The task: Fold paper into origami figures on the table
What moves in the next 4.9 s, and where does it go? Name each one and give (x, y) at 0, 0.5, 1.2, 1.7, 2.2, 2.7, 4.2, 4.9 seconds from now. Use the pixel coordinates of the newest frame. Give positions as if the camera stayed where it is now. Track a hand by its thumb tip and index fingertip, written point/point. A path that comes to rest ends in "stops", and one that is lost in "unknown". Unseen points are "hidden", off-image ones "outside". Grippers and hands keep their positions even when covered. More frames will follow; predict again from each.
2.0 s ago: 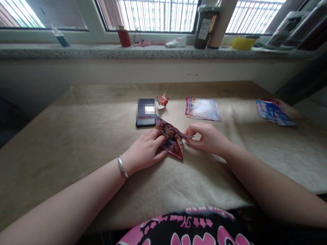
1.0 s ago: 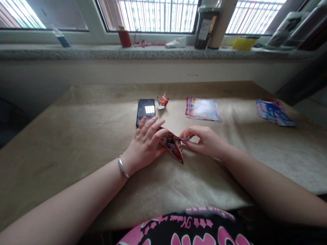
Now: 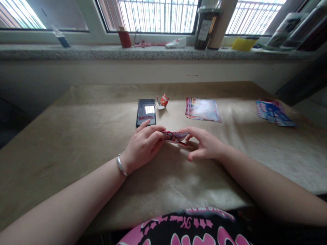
folded colorful flyer paper: (173, 137) (173, 137) (173, 129) (170, 136) (170, 131) (172, 130) (171, 131) (169, 134)
left hand: (161, 141)/(163, 141) (162, 140)/(168, 139) (162, 141)/(170, 135) (166, 143)/(168, 143) (170, 149)/(174, 147) (165, 142)/(165, 142) (160, 140)/(158, 142) (160, 141)/(157, 143)
right hand: (183, 157)/(176, 136) (182, 140)/(174, 138) (184, 134)/(184, 136) (178, 146)/(176, 145) (180, 144)/(177, 143) (181, 139)/(178, 138) (181, 137)/(181, 140) (181, 137)/(180, 140)

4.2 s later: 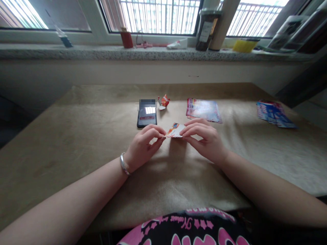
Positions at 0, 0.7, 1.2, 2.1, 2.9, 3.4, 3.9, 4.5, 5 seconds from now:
folded colorful flyer paper: (175, 131) (173, 133) (173, 132) (175, 130) (169, 137) (170, 136) (171, 135) (174, 131) (172, 129)
left hand: (163, 140)/(162, 141) (163, 140)/(160, 142) (163, 140)/(161, 142) (165, 139)/(167, 137) (168, 144)/(168, 145) (167, 142)/(165, 146) (167, 142)/(164, 145) (162, 135)/(164, 135) (159, 134)/(161, 133)
right hand: (184, 137)/(184, 140) (184, 137)/(183, 140) (184, 137)/(184, 140) (181, 142)/(180, 144) (173, 143)/(172, 146) (177, 142)/(176, 144) (179, 140)/(179, 143) (184, 138)/(183, 140) (183, 138)/(182, 139)

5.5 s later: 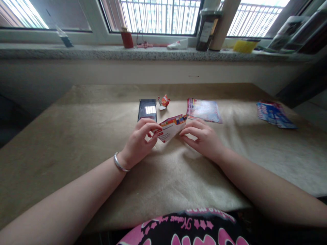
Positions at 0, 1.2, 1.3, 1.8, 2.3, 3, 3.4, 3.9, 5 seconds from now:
left hand: (158, 134)/(162, 128) (162, 141)/(167, 134) (162, 140)/(166, 132) (162, 140)/(162, 140) (168, 152)/(173, 148) (168, 164)/(178, 142) (168, 163)/(178, 143) (168, 165)/(179, 149) (168, 164)/(179, 153)
right hand: (183, 136)/(181, 137) (184, 142)/(181, 143) (184, 143)/(181, 143) (186, 143)/(181, 141) (189, 144)/(185, 140) (190, 144)/(182, 139) (187, 138)/(182, 140) (189, 138)/(182, 139) (186, 132)/(184, 132)

